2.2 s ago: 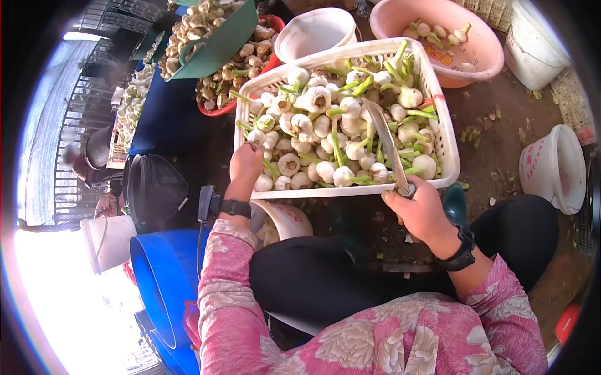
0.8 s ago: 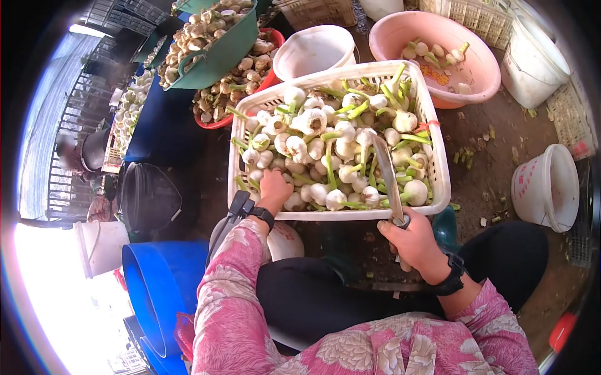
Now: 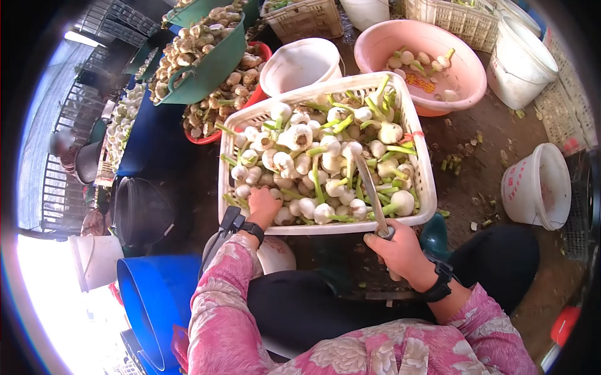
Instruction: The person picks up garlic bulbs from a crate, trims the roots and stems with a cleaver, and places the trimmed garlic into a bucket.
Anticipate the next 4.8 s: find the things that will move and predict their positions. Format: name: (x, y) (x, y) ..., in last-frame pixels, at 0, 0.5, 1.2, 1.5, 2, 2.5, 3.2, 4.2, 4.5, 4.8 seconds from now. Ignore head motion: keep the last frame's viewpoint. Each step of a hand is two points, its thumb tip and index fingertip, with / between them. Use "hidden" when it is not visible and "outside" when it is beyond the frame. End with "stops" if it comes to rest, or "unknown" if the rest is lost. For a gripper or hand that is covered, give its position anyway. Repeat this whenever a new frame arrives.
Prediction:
steel cleaver: (370, 192) (370, 190) (466, 210) (363, 245) (347, 264) (382, 202) (364, 197) (343, 231) (366, 202) (348, 224)
garlic bulb with stem: hidden (279, 192) (384, 272) (324, 265) (344, 255) (269, 281) (307, 282) (285, 278) (251, 296) (208, 305)
left hand: (279, 203)/(267, 191) (282, 201)/(269, 188) (405, 310)/(375, 228) (374, 289)/(335, 220) (369, 302)/(337, 232) (307, 300)/(295, 268) (338, 294)/(299, 246) (330, 311)/(265, 229) (264, 338)/(215, 241) (185, 339)/(183, 253)
right hand: (368, 238)/(371, 235) (370, 240)/(376, 241) (425, 269)/(403, 234) (396, 264)/(407, 253) (379, 263)/(391, 253) (404, 230)/(412, 221) (389, 230)/(397, 227) (377, 261)/(385, 249) (365, 264)/(372, 254) (369, 268)/(371, 257)

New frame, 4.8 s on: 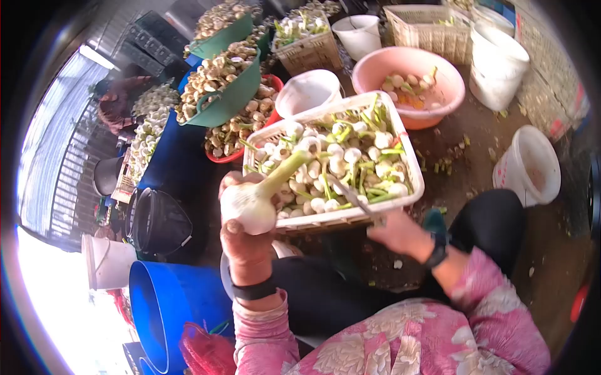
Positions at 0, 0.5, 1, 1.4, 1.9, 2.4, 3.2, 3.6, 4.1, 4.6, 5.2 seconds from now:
steel cleaver: (349, 194) (393, 153) (386, 163) (381, 171) (383, 163) (427, 149) (344, 242) (393, 157) (318, 227) (354, 171) (373, 186)
garlic bulb with stem: hidden hidden (318, 205) (320, 208) (322, 184) (378, 196) (355, 208) (310, 233) (313, 198) (299, 200) (237, 216)
left hand: (227, 226)/(237, 175) (226, 217)/(225, 218) (314, 204)/(309, 195) (328, 215)/(318, 199) (321, 176)/(321, 184) (378, 225)/(343, 178) (360, 212)/(344, 191) (332, 255)/(307, 193) (344, 236)/(303, 183) (326, 221)/(276, 174) (237, 226)/(232, 201)
right hand: (369, 228)/(371, 224) (385, 197)/(385, 199) (383, 204)/(387, 202) (386, 203)/(388, 203) (380, 209)/(382, 201) (392, 197)/(383, 178) (380, 233)/(390, 220) (406, 190)/(410, 187) (358, 229)/(367, 218) (374, 197)/(380, 194) (369, 203)/(372, 192)

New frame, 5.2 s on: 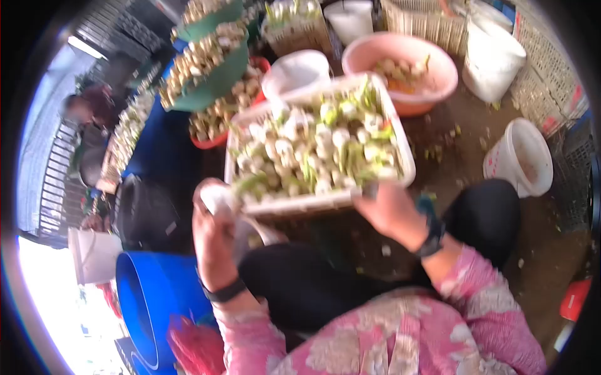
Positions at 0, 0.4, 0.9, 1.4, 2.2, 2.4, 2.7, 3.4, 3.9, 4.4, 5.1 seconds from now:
steel cleaver: (364, 167) (309, 148) (312, 132) (317, 107) (310, 205) (306, 224) (366, 143) (322, 140) (404, 121) (384, 141) (420, 129)
garlic bulb with stem: hidden hidden hidden (297, 144) (309, 173) (316, 183) (298, 191) (272, 168) (209, 215) hidden hidden
garlic bulb with stem: (284, 149) (284, 149) (284, 149) (284, 149) (284, 149) (284, 149) (284, 149) (284, 149) (284, 149) (284, 149) (374, 164)
left hand: (218, 209)/(214, 182) (224, 193)/(216, 175) (318, 195)/(311, 179) (285, 148)/(303, 148) (320, 218)/(305, 160) (326, 208)/(303, 160) (314, 211)/(300, 166) (279, 193)/(274, 148) (213, 210)/(208, 210) (291, 154)/(286, 139) (379, 186)/(360, 157)
right hand: (359, 185)/(363, 173) (331, 174)/(341, 170) (332, 192)/(326, 186) (318, 164)/(321, 150) (350, 210)/(359, 195) (350, 218)/(360, 202) (374, 184)/(377, 177) (332, 195)/(334, 186) (387, 170)/(384, 172) (370, 186)/(373, 190) (390, 171)/(388, 161)

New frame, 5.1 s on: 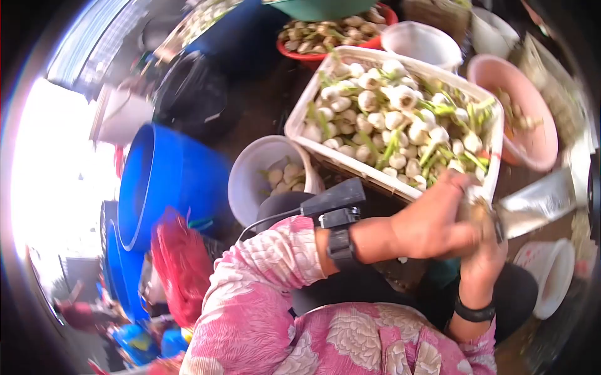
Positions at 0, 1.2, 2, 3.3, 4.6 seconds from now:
steel cleaver: (533, 206) (470, 190) (464, 187) (500, 214) (541, 216)
garlic bulb with stem: (476, 199) (401, 198) (411, 187) hidden hidden
large garlic bulb with stem: (404, 97) (404, 97) (404, 97) (404, 97) (444, 210)
left hand: (477, 231)/(475, 187) (431, 256)/(434, 175) (443, 240)/(435, 157) (380, 89)/(369, 86) (464, 246)/(499, 196)
right hand: (488, 219)/(487, 205) (467, 230)/(475, 228) (460, 225)/(467, 225) (456, 247)/(458, 250) (503, 242)/(500, 212)

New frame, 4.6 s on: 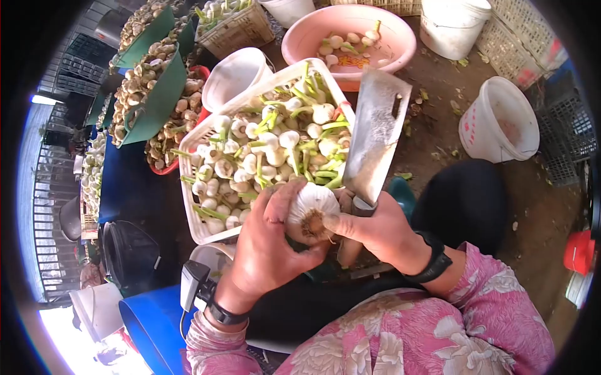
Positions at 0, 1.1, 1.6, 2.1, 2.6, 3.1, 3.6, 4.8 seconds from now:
steel cleaver: (375, 139) (304, 205) (305, 162) (304, 178) (309, 162) (322, 162) (345, 148) (272, 282)
large garlic bulb with stem: (311, 213) (279, 254) (201, 232) (157, 233) hidden hidden hidden hidden
garlic bulb with stem: hidden hidden hidden hidden hidden (241, 176) (251, 168) (280, 232)
left hand: (321, 243)/(304, 181) (260, 279)/(272, 238) (197, 297)/(176, 219) (138, 275)/(155, 232) (170, 229)/(166, 218) (249, 181)/(235, 179) (243, 166)/(253, 178) (285, 244)/(272, 203)
right hand: (334, 220)/(323, 187) (349, 210)/(358, 200) (315, 227)/(322, 221) (314, 231)/(318, 223) (314, 227)/(319, 227) (327, 212)/(332, 211) (325, 207)/(328, 195) (319, 260)/(329, 244)

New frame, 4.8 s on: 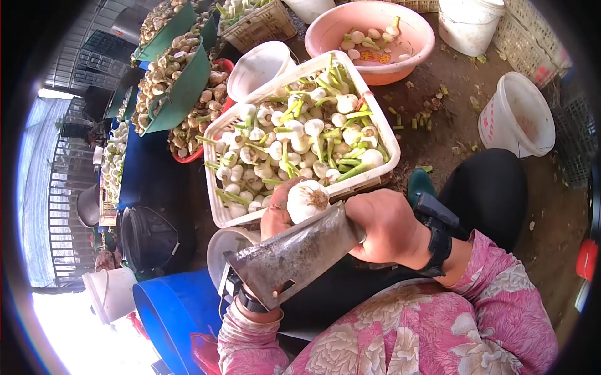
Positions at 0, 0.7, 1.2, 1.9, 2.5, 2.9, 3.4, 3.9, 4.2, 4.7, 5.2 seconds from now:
steel cleaver: (296, 255) (322, 178) (307, 203) (326, 153) (327, 168) (297, 169) (350, 127) (328, 167) (340, 163) (336, 155) (344, 166)
garlic bulb with stem: (308, 202) (247, 212) (283, 230) (281, 246) (251, 214) (218, 210) (186, 227) hidden hidden hidden hidden
left hand: (313, 210)/(301, 176) (251, 242)/(260, 190) (277, 254)/(282, 207) (278, 270)/(275, 208) (269, 239)/(248, 180) (248, 217)/(194, 186) (187, 234)/(184, 219) (227, 193)/(218, 194) (234, 192)/(232, 193) (213, 169)/(212, 171) (237, 206)/(237, 208)
right hand: (343, 235)/(354, 218) (356, 199)/(365, 189) (342, 206)/(349, 194) (356, 185)/(362, 178) (352, 194)/(359, 185) (319, 212)/(325, 201) (351, 186)/(355, 183) (338, 210)/(348, 209) (345, 199)/(355, 200) (342, 202)/(352, 205) (348, 206)/(357, 206)

